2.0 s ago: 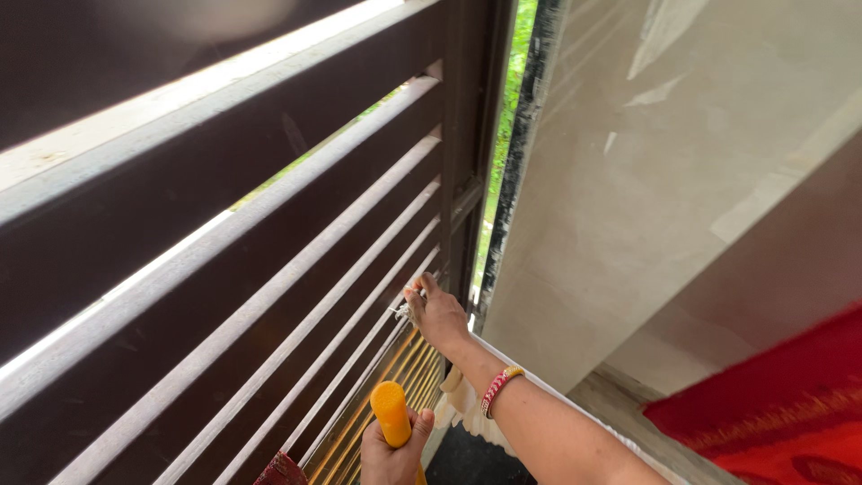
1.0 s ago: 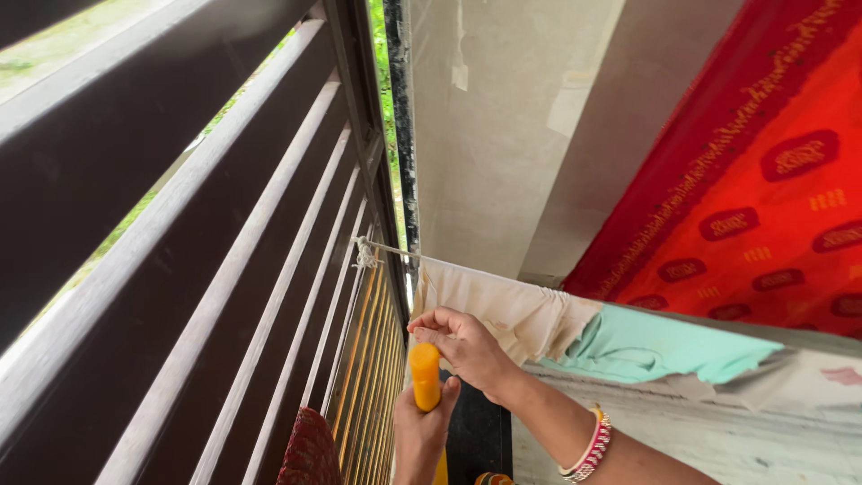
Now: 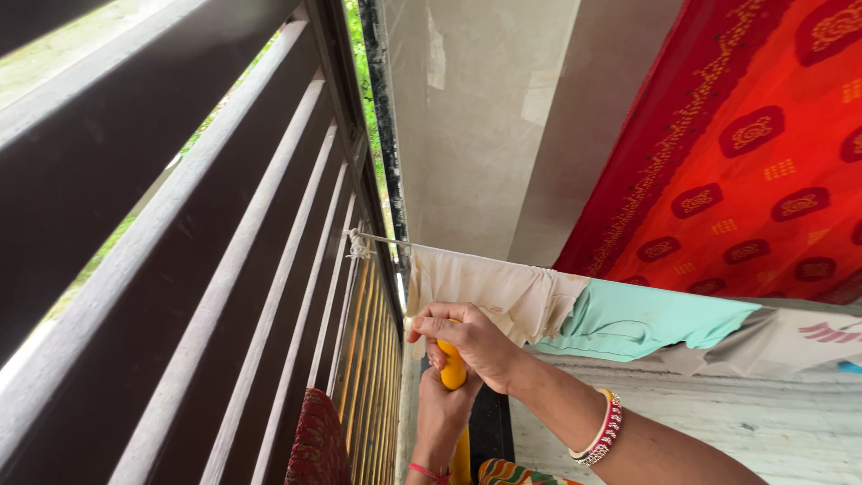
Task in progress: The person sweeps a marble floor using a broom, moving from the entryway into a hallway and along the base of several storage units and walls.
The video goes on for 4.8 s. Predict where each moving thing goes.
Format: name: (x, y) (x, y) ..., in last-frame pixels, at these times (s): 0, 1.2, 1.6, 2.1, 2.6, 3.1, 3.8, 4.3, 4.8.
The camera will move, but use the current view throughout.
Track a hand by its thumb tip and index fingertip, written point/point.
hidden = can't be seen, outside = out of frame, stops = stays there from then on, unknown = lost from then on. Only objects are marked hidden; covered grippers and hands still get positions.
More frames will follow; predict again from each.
yellow-handled grass broom: (455, 391) (455, 364) (475, 367) (504, 366) (473, 369) (484, 379) (498, 407) (478, 387) (481, 379)
left hand: (480, 367)/(475, 376) (478, 366)/(474, 364) (501, 371)/(498, 361) (535, 369)/(528, 362) (507, 369)/(499, 367) (515, 382)/(510, 377) (529, 410)/(520, 397) (512, 391)/(505, 381) (509, 389)/(501, 378)
right hand: (416, 322)/(415, 343) (424, 297)/(422, 321) (449, 306)/(447, 327) (468, 314)/(470, 334) (437, 319)/(440, 341) (448, 329)/(451, 350) (465, 358)/(466, 381) (445, 336)/(447, 357) (454, 319)/(455, 340)

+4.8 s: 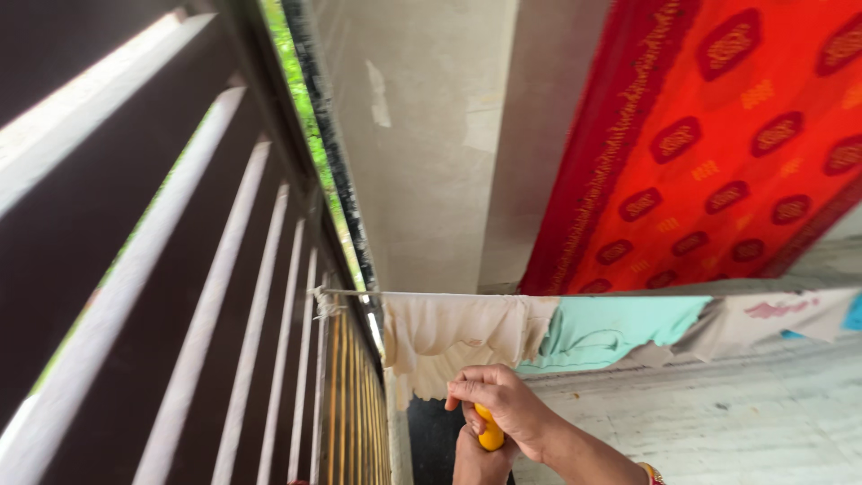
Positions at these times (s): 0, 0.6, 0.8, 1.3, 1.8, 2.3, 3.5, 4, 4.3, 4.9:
yellow-handled grass broom: (490, 436) (486, 423) (489, 430) (412, 458) outside outside (435, 415) (410, 471) (415, 413) outside
left hand: (520, 434)/(510, 422) (515, 424)/(500, 407) (518, 425)/(506, 409) (450, 445)/(440, 434) outside outside outside outside outside outside
right hand: (451, 385)/(456, 408) (445, 375)/(452, 396) (445, 382)/(452, 405) (355, 433)/(367, 451) outside outside (472, 435)/(467, 422) (498, 449)/(469, 432) (468, 436)/(464, 419) outside

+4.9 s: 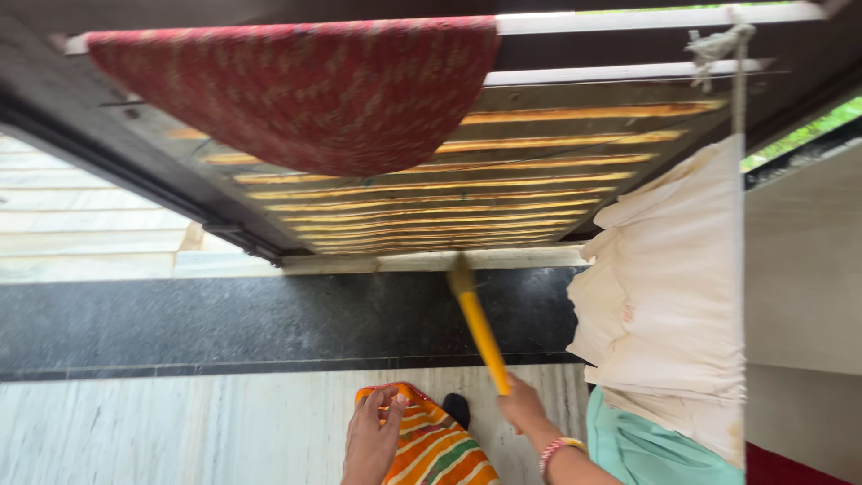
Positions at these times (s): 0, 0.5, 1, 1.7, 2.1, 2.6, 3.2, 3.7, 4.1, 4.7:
yellow-handled grass broom: (475, 318) (379, 335) (366, 395) outside (281, 484) (410, 386) (292, 382) (386, 335) (299, 339) (335, 309)
left hand: (401, 396)/(394, 394) (328, 456)/(326, 451) outside outside outside outside (308, 415)/(316, 421) (278, 392)/(297, 397) (258, 385)/(282, 389) (315, 309)/(331, 322)
right hand: (503, 398)/(505, 372) (429, 421)/(438, 397) (402, 470)/(405, 466) outside outside (408, 416)/(409, 426) (324, 427)/(331, 434) (371, 365)/(374, 370) (311, 372)/(316, 373) (361, 343)/(366, 339)

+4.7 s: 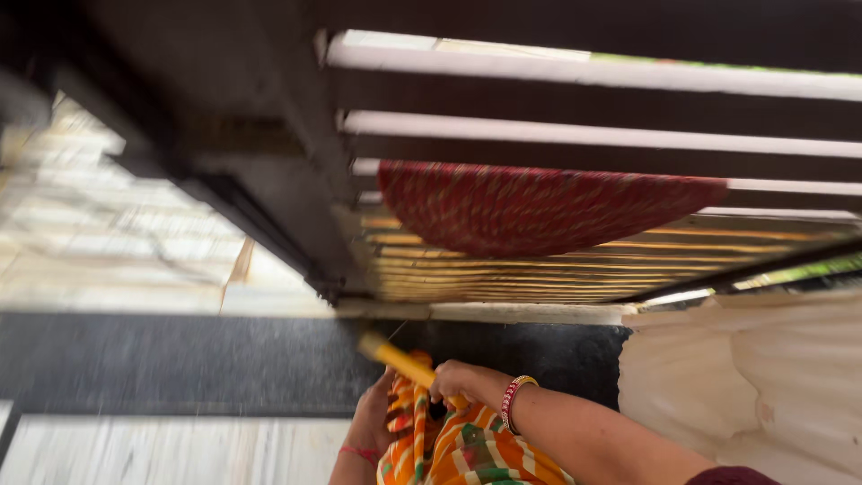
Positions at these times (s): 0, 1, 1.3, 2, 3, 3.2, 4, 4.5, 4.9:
yellow-handled grass broom: (397, 358) hidden hidden (404, 339) (318, 321) (305, 303) (335, 286) (324, 284) (315, 393)
left hand: (389, 368)/(400, 378) (453, 378)/(446, 390) (449, 377)/(443, 390) (415, 336)/(420, 347) (315, 323)/(333, 320) (318, 333)/(336, 327) (340, 362)/(358, 351) (333, 359)/(351, 348) (340, 381)/(356, 367)
right hand: (431, 400)/(432, 392) (463, 448)/(460, 421) (460, 447)/(456, 423) (453, 389)/(449, 375) (375, 319)/(366, 309) (377, 302)/(365, 286) (370, 304)/(372, 297) (365, 299)/(367, 290) (379, 334)/(357, 327)

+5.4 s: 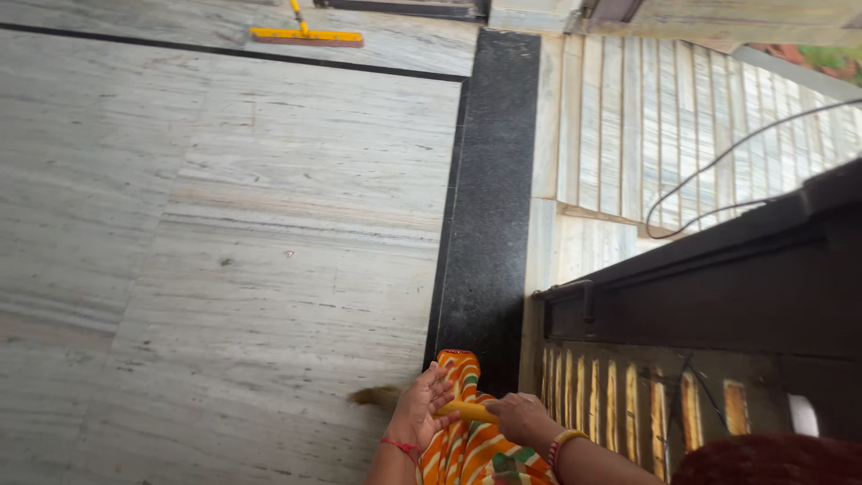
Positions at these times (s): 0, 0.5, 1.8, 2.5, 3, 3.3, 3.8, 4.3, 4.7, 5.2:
yellow-handled grass broom: (438, 407) (484, 285) (253, 407) (300, 329) (224, 449) (248, 392) (227, 289) (248, 359) (246, 258) (146, 396)
left hand: (432, 361)/(445, 371) (416, 403)/(430, 408) (278, 421)/(303, 422) (265, 411)/(291, 416) (244, 391)/(272, 395) (248, 377)/(276, 382) (237, 348)/(264, 348) (160, 337)/(197, 330) (168, 327)/(206, 318) (127, 325)/(169, 317)
right hand: (502, 419)/(489, 413) (525, 354)/(528, 330) (353, 429)/(346, 403) (358, 378)/(365, 354) (313, 410)/(306, 405) (327, 369)/(324, 360) (293, 311)/(303, 288) (282, 337)/(284, 333) (305, 269)/(313, 255) (210, 345)/(217, 339)

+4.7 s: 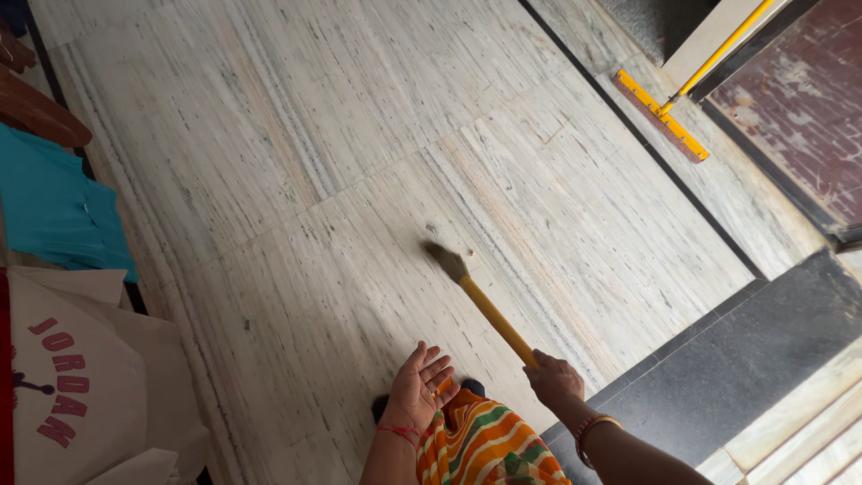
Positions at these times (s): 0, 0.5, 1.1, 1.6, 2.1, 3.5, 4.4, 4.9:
yellow-handled grass broom: (481, 300) (340, 353) (427, 251) (307, 322) (365, 216) (320, 140) (308, 113) (250, 132)
left hand: (421, 343)/(438, 348) (394, 310)/(413, 317) (386, 305)/(403, 316) (361, 291)/(382, 303) (319, 272)/(339, 282) (250, 185)/(272, 200) (238, 131)/(259, 147) (248, 122)/(265, 143)
right hand: (527, 369)/(537, 356) (419, 367)/(422, 360) (456, 313)/(467, 313) (395, 345)/(398, 346) (396, 268)/(409, 263) (350, 203)/(368, 195) (325, 160)/(341, 162) (268, 180)/(279, 181)

